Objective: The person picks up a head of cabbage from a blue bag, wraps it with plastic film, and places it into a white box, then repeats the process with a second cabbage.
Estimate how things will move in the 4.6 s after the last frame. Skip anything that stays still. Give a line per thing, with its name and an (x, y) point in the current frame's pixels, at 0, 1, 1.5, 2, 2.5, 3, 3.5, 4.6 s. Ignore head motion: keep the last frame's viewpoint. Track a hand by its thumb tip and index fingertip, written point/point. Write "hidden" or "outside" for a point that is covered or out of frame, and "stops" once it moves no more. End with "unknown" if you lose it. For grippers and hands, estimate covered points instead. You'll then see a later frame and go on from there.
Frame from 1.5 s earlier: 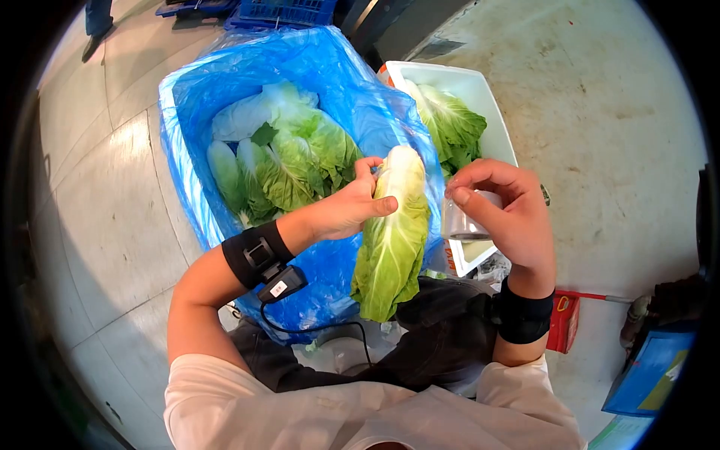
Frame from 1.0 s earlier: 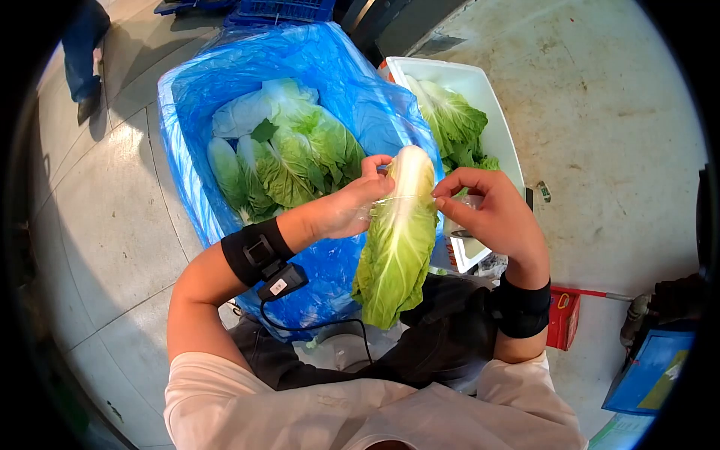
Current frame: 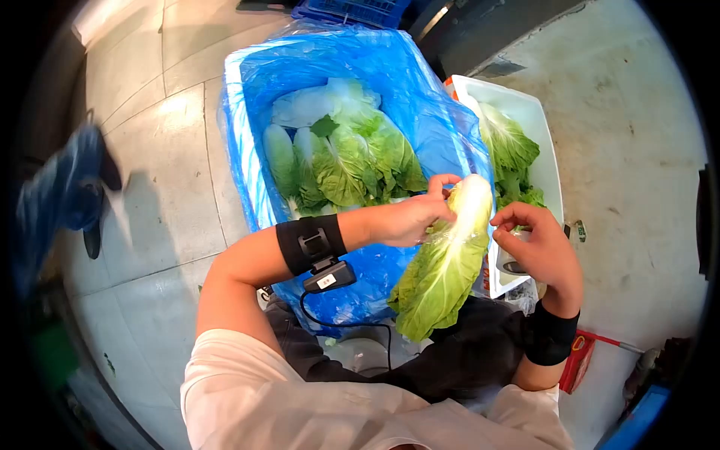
napa cabbage: (448, 256) (451, 249) (474, 241) (479, 229) (495, 187) (479, 193) (452, 209) (476, 213)
roll of plastic film: (514, 254) (519, 252) (516, 257) (522, 248) (520, 234) (509, 235) (527, 224) (508, 238)
left hand: (450, 221)/(460, 177) (461, 208)/(467, 171) (482, 201)/(491, 140) (470, 190)/(476, 160) (490, 202)/(485, 168) (477, 191)/(477, 166) (447, 162)/(466, 172) (493, 217)/(479, 170)
right hand: (498, 233)/(497, 223) (501, 232)/(502, 223) (508, 222)/(486, 190) (522, 205)/(505, 175) (511, 190)/(519, 165) (493, 208)/(510, 169) (515, 211)/(526, 185) (496, 216)/(498, 184)

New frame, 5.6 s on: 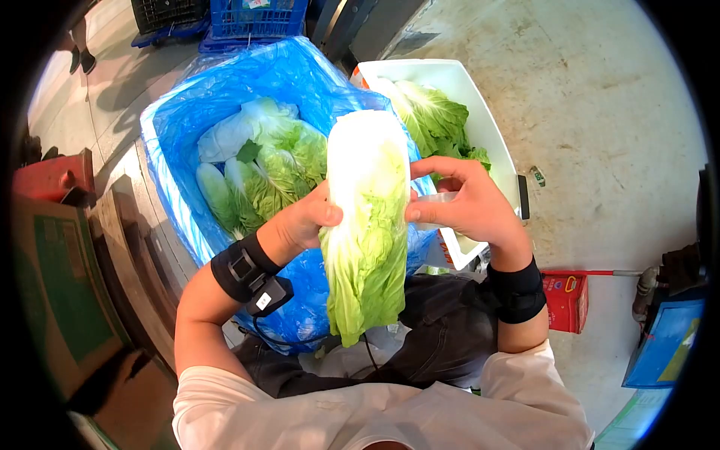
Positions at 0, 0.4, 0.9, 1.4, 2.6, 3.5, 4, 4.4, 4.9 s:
napa cabbage: (367, 219) (382, 200) (376, 190) (365, 214) (369, 197) (393, 189) (371, 200) (404, 198) (378, 197)
roll of plastic film: (433, 211) (439, 217) (430, 203) (448, 199) (449, 198) (446, 199) (453, 190) (455, 186) (441, 184)
left hand: (343, 209)/(399, 170) (352, 200)/(390, 153) (385, 184)/(387, 152) (350, 187)/(380, 167) (353, 184)/(383, 162) (390, 181)/(396, 157) (356, 159)/(392, 164) (384, 173)/(406, 147) (377, 160)/(389, 153)
right hand: (409, 211)/(408, 176) (414, 218)/(402, 187) (405, 189)/(407, 164) (426, 197)/(429, 158) (433, 189)/(429, 163) (422, 188)/(418, 171) (433, 189)/(429, 155) (432, 181)/(429, 148) (421, 179)/(429, 146)

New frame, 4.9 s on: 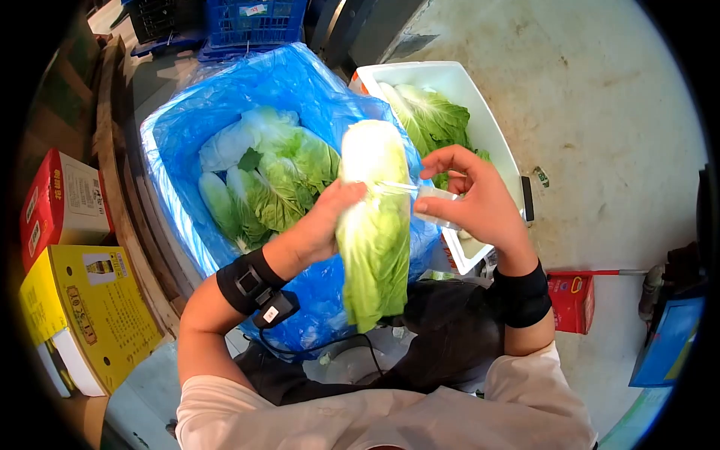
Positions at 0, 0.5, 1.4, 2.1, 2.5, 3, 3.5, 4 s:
napa cabbage: (375, 219) (386, 231) (370, 250) (373, 261) (366, 256) (365, 244) stops
roll of plastic film: (438, 208) (449, 225) (426, 249) (421, 250) (415, 246) (414, 229) (424, 230) (427, 226)
left hand: (372, 186)/(387, 171) (364, 176)/(395, 178) (371, 233)/(372, 188) (353, 261)/(384, 211) (370, 245)/(384, 211) (371, 247)/(384, 201) (374, 230)/(365, 186) (377, 244)/(366, 173)
right hand: (417, 204)/(426, 167) (422, 215)/(422, 191) (421, 246)/(418, 212) (402, 250)/(405, 232) (397, 248)/(404, 231) (392, 232)/(410, 219) (406, 234)/(424, 221) (399, 238)/(416, 219)

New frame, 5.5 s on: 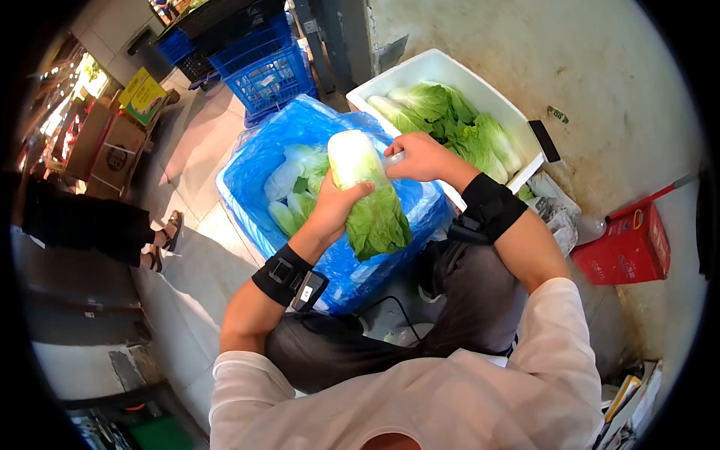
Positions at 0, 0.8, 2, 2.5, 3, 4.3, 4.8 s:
napa cabbage: (367, 193) (380, 202) (466, 60) (429, 82) (428, 90) (411, 87) (411, 87)
roll of plastic film: (395, 163) (410, 169) hidden hidden hidden hidden hidden
left hand: (372, 183)/(362, 157) (377, 182)/(364, 154) (373, 136)/(373, 130) (347, 186)/(346, 186) (346, 199)/(346, 201) (312, 185)/(307, 185) (300, 188)/(285, 192)
right hand: (390, 169)/(396, 155) (391, 156)/(394, 163) (462, 63)/(463, 44) (439, 79)/(440, 68) (428, 73)/(435, 68) (331, 193)/(335, 191) (348, 196)/(356, 192)

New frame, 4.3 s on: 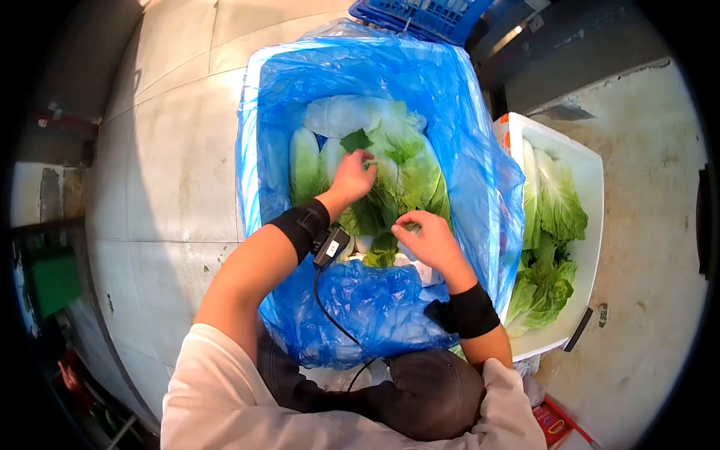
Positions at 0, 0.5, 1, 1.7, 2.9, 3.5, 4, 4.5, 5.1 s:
roll of plastic film: hidden hidden (408, 257) (409, 256) (441, 225) (443, 223) (463, 213) (474, 196) (479, 197)
napa cabbage: (305, 165) (305, 165) (305, 155) (310, 161) (462, 177) (435, 152) (455, 182) (451, 175) (454, 181)
left hand: (374, 167)/(367, 156) (356, 152)/(333, 137) (321, 147)/(300, 137) (330, 142)/(300, 113) (431, 186)/(423, 158) (434, 194)/(430, 156) (441, 228)/(449, 201) (439, 235)/(444, 193) (444, 231)/(445, 185)
right hand: (395, 229)/(399, 222) (404, 227)/(414, 224) (393, 231)/(403, 236) (394, 233)/(402, 232) (452, 190)/(446, 175) (461, 183)/(438, 177) (477, 180)/(464, 176) (461, 197)/(471, 168) (457, 197)/(475, 172)

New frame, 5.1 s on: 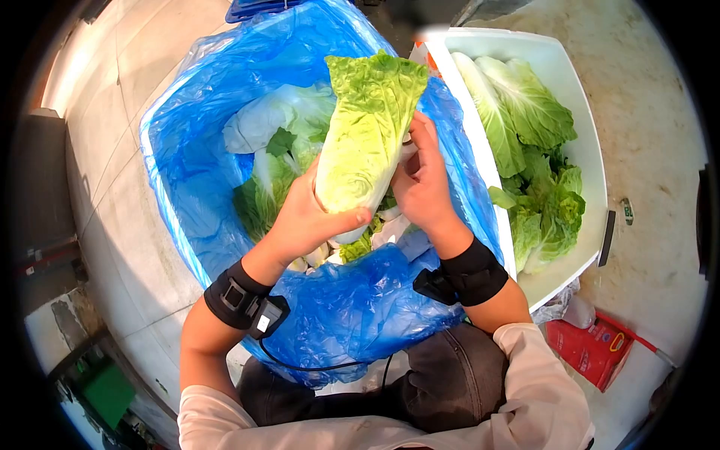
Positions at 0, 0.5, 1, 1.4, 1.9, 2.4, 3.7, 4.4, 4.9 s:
roll of plastic film: (408, 144) (377, 145) hidden hidden hidden (354, 190) (354, 181) (379, 162) (387, 162)
napa cabbage: (364, 141) (318, 137) (344, 132) (360, 137) (368, 150) (320, 143) (320, 142) (329, 118) (323, 130)
left hand: (371, 211)/(359, 150) (303, 194)/(346, 145) (341, 209)/(351, 154) (351, 213)/(355, 158) (352, 220)/(357, 166) (309, 174)/(336, 156) (321, 153)/(342, 150) (334, 157)/(326, 129) (341, 163)/(339, 137)
right hand: (381, 156)/(387, 116) (375, 155)/(381, 109) (384, 159)/(376, 132) (376, 174)/(372, 159) (376, 183)/(366, 169) (368, 177)/(357, 164) (359, 186)/(351, 152) (378, 166)/(379, 119) (373, 165)/(382, 124)

